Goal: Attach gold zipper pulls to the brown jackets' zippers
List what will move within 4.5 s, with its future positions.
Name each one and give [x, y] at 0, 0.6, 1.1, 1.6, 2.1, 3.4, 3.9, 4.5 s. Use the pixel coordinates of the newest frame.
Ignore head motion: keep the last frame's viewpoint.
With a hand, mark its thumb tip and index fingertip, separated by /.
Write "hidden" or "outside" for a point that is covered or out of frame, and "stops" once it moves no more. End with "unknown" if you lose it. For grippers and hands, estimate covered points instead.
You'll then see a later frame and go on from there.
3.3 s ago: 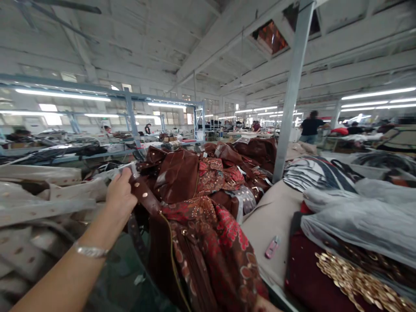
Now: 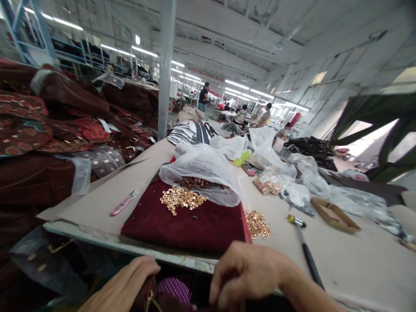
brown leather jacket with gold zipper: [159, 302] outside outside outside hidden outside outside [210, 271]
gold zipper pull with brown leather tab: hidden hidden [178, 202] hidden hidden outside [223, 278] hidden
right hand: [214, 283]/[208, 285] [180, 186]/[185, 187] [182, 215]/[182, 222] outside outside outside [229, 292]/[234, 299] [233, 242]/[229, 233]

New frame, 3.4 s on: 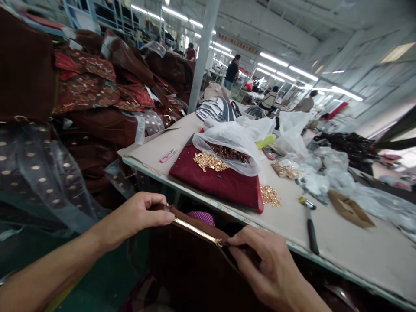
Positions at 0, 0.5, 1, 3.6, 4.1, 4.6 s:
brown leather jacket with gold zipper: [192, 269] [235, 228] [230, 208] [237, 209] [237, 208] [238, 205]
gold zipper pull with brown leather tab: [222, 244] [242, 209] hidden [249, 182] [256, 188] [267, 197]
black-handled mallet with yellow tip: [311, 225] [311, 225] [311, 225] [322, 220] [312, 224] [312, 224]
left hand: [177, 215]/[161, 221] [226, 211]/[236, 196] [230, 196]/[240, 189] [217, 171]/[219, 166] unknown
right hand: [235, 246]/[228, 249] [245, 216]/[249, 220] [249, 195]/[247, 189] [326, 239]/[328, 233] [268, 199]/[264, 200] [278, 196]/[275, 203]

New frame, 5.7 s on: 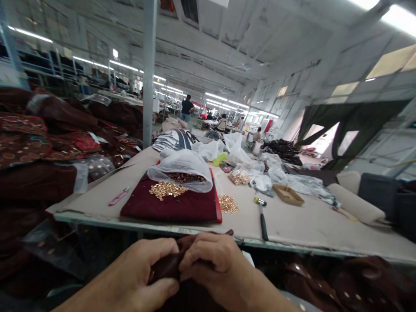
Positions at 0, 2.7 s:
brown leather jacket with gold zipper: [188, 290] [209, 268]
right hand: [178, 276]/[175, 283] [195, 238]/[194, 239]

